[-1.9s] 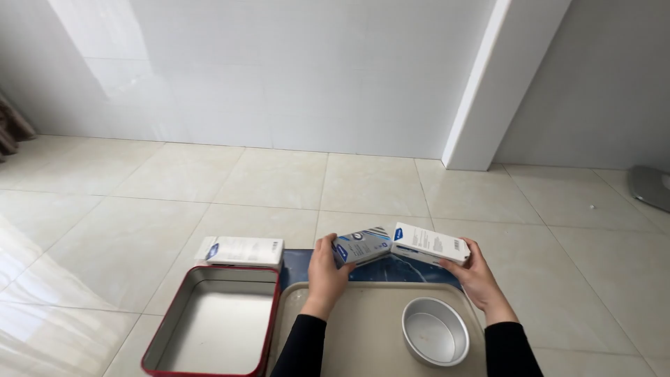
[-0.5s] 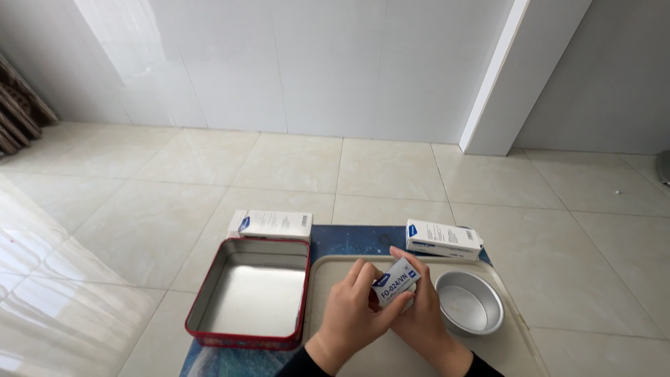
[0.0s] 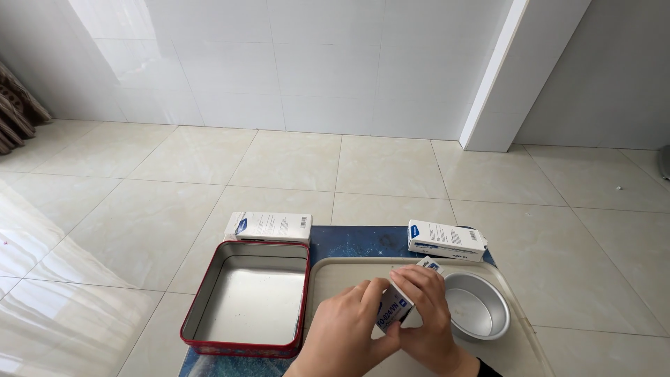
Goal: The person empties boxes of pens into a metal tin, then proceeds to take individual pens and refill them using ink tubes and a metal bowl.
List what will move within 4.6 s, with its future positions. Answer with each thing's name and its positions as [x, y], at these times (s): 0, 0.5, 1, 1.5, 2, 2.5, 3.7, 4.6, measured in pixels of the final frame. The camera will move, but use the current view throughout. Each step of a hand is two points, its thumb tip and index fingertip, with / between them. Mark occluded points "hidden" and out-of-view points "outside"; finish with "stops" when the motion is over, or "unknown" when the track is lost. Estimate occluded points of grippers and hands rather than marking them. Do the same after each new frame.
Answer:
grey and blue pen box: [406, 294] [410, 293] [395, 298] [394, 286] [395, 290] [392, 285] [347, 297] [242, 296]
left hand: [395, 324]/[385, 295] [385, 313]/[381, 274] [351, 283]/[372, 267] [361, 291]/[392, 286] [366, 290]/[370, 319] [363, 287]/[370, 306] [360, 329]/[337, 277] [255, 313]/[227, 271]
right hand: [393, 304]/[393, 278] [387, 297]/[383, 272] [368, 315]/[391, 267] [378, 304]/[402, 292] [379, 311]/[407, 257] [396, 333]/[397, 252] [415, 311]/[379, 265] [376, 308]/[366, 286]

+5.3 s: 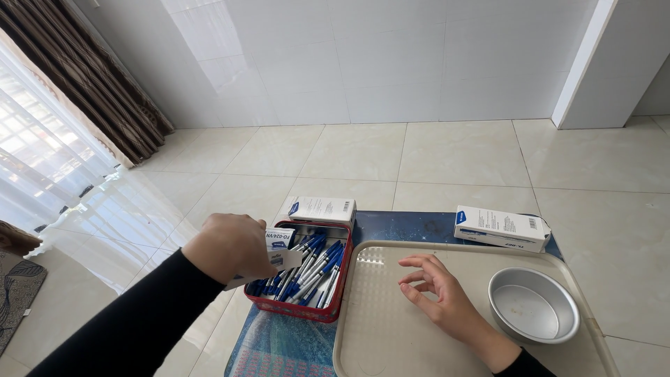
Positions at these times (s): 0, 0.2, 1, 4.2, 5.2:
grey and blue pen box: [264, 252] [260, 242] [400, 210] [419, 219] [419, 219]
left hand: [278, 271]/[257, 241] [275, 263]/[249, 232] [398, 226]/[408, 197] [302, 275]/[308, 273] [454, 342]/[450, 316]
right hand: [404, 286]/[397, 268] [406, 282]/[400, 266] [461, 248]/[441, 241] [507, 333]/[501, 341] [468, 343]/[450, 339]

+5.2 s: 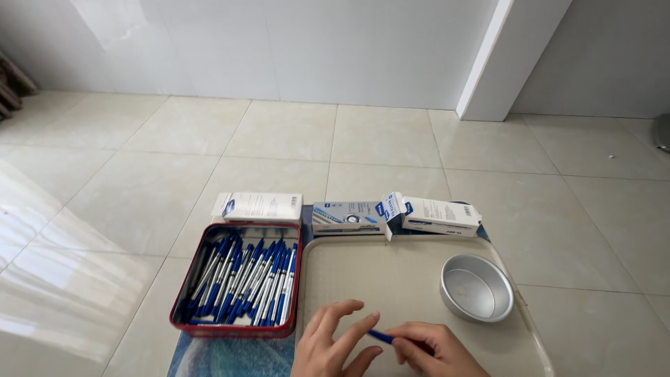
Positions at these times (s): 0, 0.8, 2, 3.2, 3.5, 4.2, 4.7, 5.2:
silver pen barrel with blue clip: hidden [378, 364] [375, 360] [374, 352] [374, 356] [373, 352] [370, 359] [329, 333]
blue pen grip section: [383, 337] [426, 332] [421, 361] [425, 354] [423, 356] [423, 352] [430, 370] [446, 357]
left hand: [384, 350]/[380, 323] outside/[383, 341] [361, 367]/[364, 356] [359, 358]/[362, 350] [358, 357]/[358, 346] [366, 365]/[361, 344] [359, 355]/[358, 352] [314, 331]/[318, 333]
right hand: [395, 343]/[377, 340] [389, 353]/[388, 350] [412, 374]/[405, 361] [413, 359]/[407, 350] [414, 361]/[406, 352] [416, 357]/[408, 348] [402, 372]/[398, 357] [420, 350]/[417, 345]

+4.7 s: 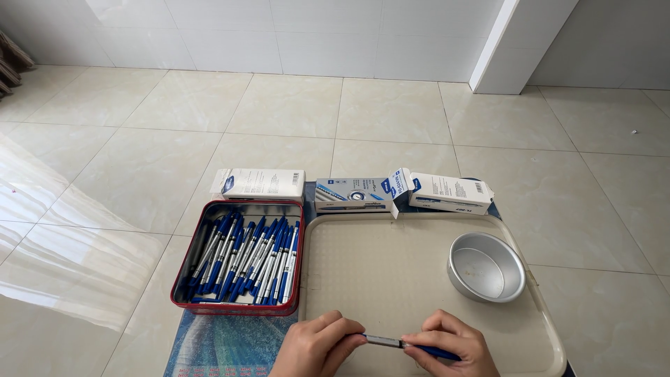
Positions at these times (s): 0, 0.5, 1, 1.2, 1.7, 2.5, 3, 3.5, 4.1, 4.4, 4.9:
silver pen barrel with blue clip: [374, 339] [332, 313] [357, 375] stops
blue pen grip section: [434, 351] [450, 337] [428, 356] [423, 364] [439, 354] [519, 293] [518, 310] [518, 323] [523, 341] stops
thin white ink tube: hidden [413, 316] [392, 348] [389, 355] [382, 344] [375, 330] [347, 275] [346, 239] [341, 235] stops
left hand: [363, 335]/[361, 332] [317, 310]/[320, 312] [371, 366]/[363, 340] [383, 355]/[380, 349] [356, 341]/[359, 338] [346, 335]/[349, 330] [324, 287]/[325, 280] [318, 243]/[320, 245] [299, 239]/[301, 239] [278, 302]/[251, 307] [268, 276]/[255, 278]
right hand: [405, 351]/[402, 337] [425, 330]/[421, 325] [401, 353]/[400, 349] [397, 364]/[396, 356] [415, 359]/[413, 343] [494, 283]/[492, 278] [512, 332]/[517, 326] [505, 326]/[512, 316] [510, 331]/[513, 320] [478, 329]/[479, 317] [410, 348]/[412, 337]

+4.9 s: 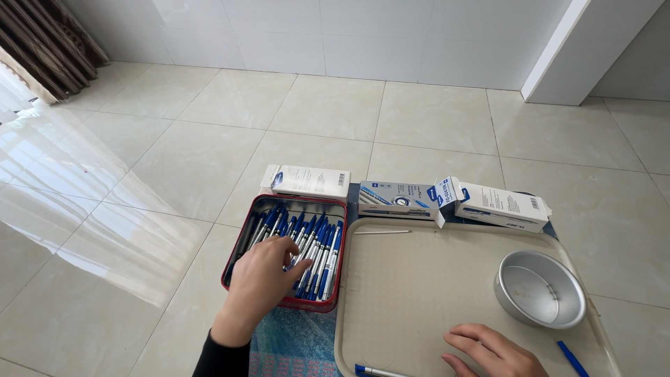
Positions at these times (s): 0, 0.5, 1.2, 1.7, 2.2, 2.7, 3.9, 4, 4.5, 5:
silver pen barrel with blue clip: hidden hidden [322, 245] [417, 338] [417, 341] [413, 334] stops
left hand: [308, 263]/[296, 263] [309, 275]/[297, 272] [316, 260]/[315, 257] [401, 344]/[412, 330] [403, 345]/[414, 336] [404, 337]/[414, 329] [402, 336]/[410, 330] stops
right hand: [444, 352]/[447, 340] [441, 357]/[445, 344] [449, 351]/[454, 330] [445, 353]/[430, 332] [449, 350]/[442, 338] [447, 346]/[440, 333] [453, 344]/[442, 336] [449, 344]/[443, 339] [448, 344]/[441, 334] [446, 346]/[442, 333]

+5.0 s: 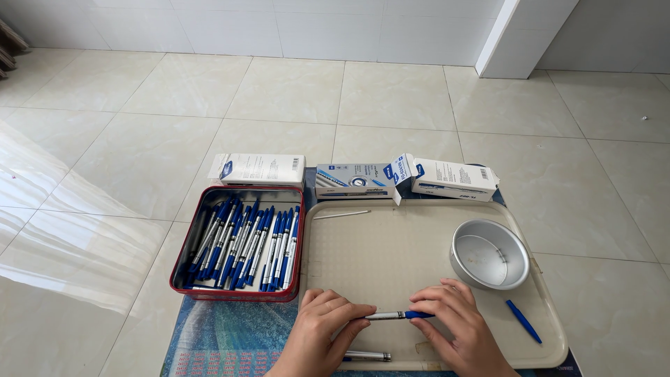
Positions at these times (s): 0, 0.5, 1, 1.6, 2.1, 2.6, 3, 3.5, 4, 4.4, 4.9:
silver pen barrel with blue clip: [377, 316] [376, 316] [377, 320] [359, 306] [350, 332] [354, 332] stops
blue pen grip section: [422, 314] [422, 315] [420, 323] [437, 322] [435, 322] [444, 328] [452, 332] [483, 318] [514, 261] [546, 308] [531, 310]
thin white ink tube: hidden hidden hidden [405, 313] [399, 310] [395, 337] [396, 316] [346, 220] [361, 222] [351, 217] [351, 217]
left hand: [367, 319]/[374, 311] [367, 319]/[374, 312] [369, 321]/[376, 313] [348, 311]/[356, 301] [344, 334]/[347, 323] [387, 342]/[388, 324] [361, 316]/[365, 313] [334, 239]/[339, 238] [338, 232]/[340, 227] [331, 234]/[322, 235] [280, 263]/[268, 261]
right hand: [412, 323]/[409, 311] [413, 324]/[412, 307] [409, 326]/[404, 316] [418, 320]/[418, 320] [417, 317]/[416, 317] [405, 340]/[403, 334] [434, 335]/[435, 319] [468, 325]/[463, 299] [509, 266]/[518, 274] [528, 301]/[531, 299] [509, 305]/[520, 300]

